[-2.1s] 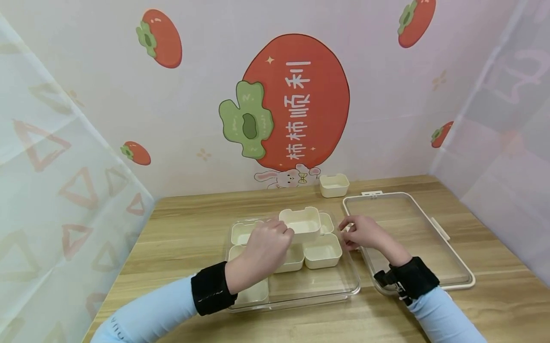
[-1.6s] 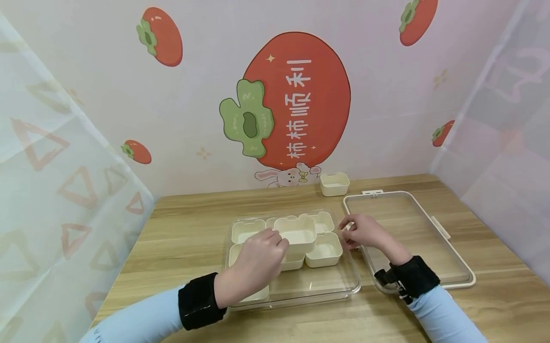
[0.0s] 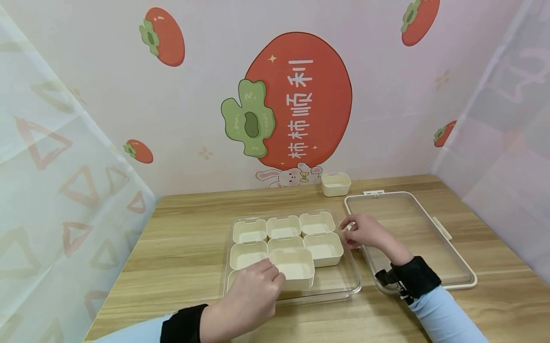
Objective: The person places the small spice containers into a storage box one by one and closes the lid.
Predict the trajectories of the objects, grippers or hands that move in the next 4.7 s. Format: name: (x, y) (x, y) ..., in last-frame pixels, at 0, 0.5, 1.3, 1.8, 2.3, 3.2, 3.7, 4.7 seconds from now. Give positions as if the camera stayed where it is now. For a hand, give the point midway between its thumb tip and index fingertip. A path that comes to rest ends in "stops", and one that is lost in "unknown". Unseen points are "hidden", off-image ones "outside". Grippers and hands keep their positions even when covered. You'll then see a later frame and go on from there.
small cream spice container: (292, 269) (294, 275) (291, 280) stops
left hand: (264, 289) (264, 296) (267, 302) (269, 300) (269, 300) (266, 301) (282, 281) (302, 218)

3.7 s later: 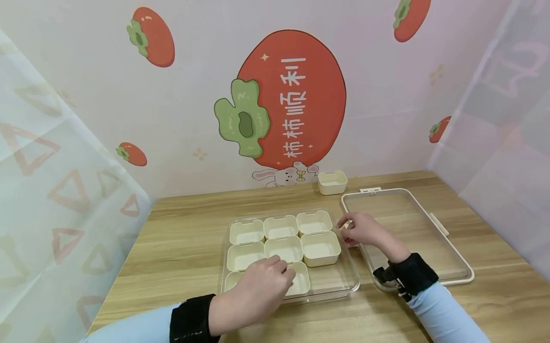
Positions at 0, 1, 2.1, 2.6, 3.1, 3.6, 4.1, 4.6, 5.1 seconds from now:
left hand: (279, 282) (299, 218) (313, 182) (317, 180) (318, 185) (317, 186) (318, 185) stops

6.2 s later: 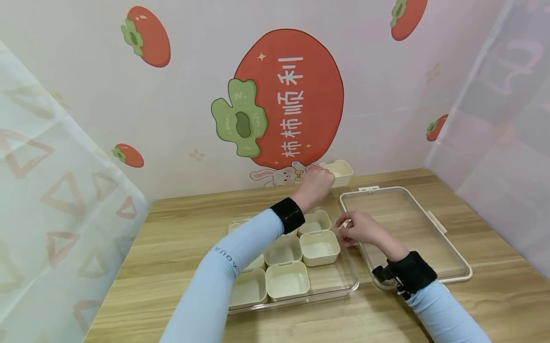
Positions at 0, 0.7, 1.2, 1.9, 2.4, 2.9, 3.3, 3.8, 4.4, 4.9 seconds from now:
small cream spice container: (338, 173) (337, 175) (333, 183) (327, 202) (326, 216) (326, 231) (327, 243) (328, 256) (330, 267) (333, 271)
left hand: (324, 179) (322, 183) (317, 192) (310, 212) (305, 227) (303, 245) (302, 258) (305, 272) (308, 281) (310, 285)

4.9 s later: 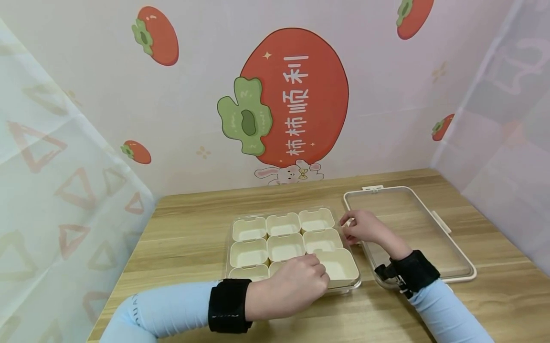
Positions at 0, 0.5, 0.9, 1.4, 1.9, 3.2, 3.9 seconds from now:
left hand: (312, 280) (313, 284) (312, 288) (312, 288) (312, 288) (296, 282) (244, 245)
right hand: (338, 230) (339, 229) (339, 229) (339, 230) (340, 231) (339, 232) (355, 222)

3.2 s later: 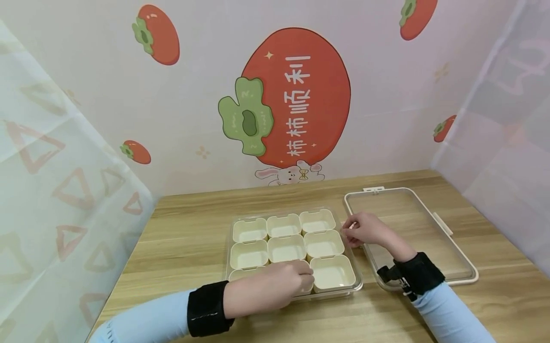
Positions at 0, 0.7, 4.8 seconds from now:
clear storage box lid with cream rim: (408, 234) (408, 234) (396, 234)
left hand: (297, 285) (244, 246) (230, 235)
right hand: (340, 234) (357, 223) (437, 237)

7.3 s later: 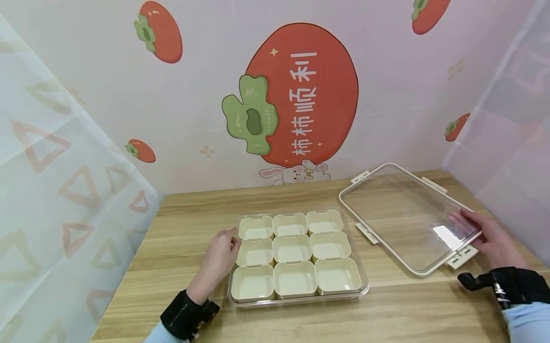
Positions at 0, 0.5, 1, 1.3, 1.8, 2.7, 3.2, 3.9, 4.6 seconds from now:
clear storage box lid with cream rim: (407, 216) (406, 215) (406, 215) (405, 216) (405, 210) (399, 213) (390, 216) (383, 218) (372, 222)
right hand: (461, 211) (462, 209) (460, 210) (458, 209) (459, 204) (449, 200) (441, 198) (431, 197) (414, 196)

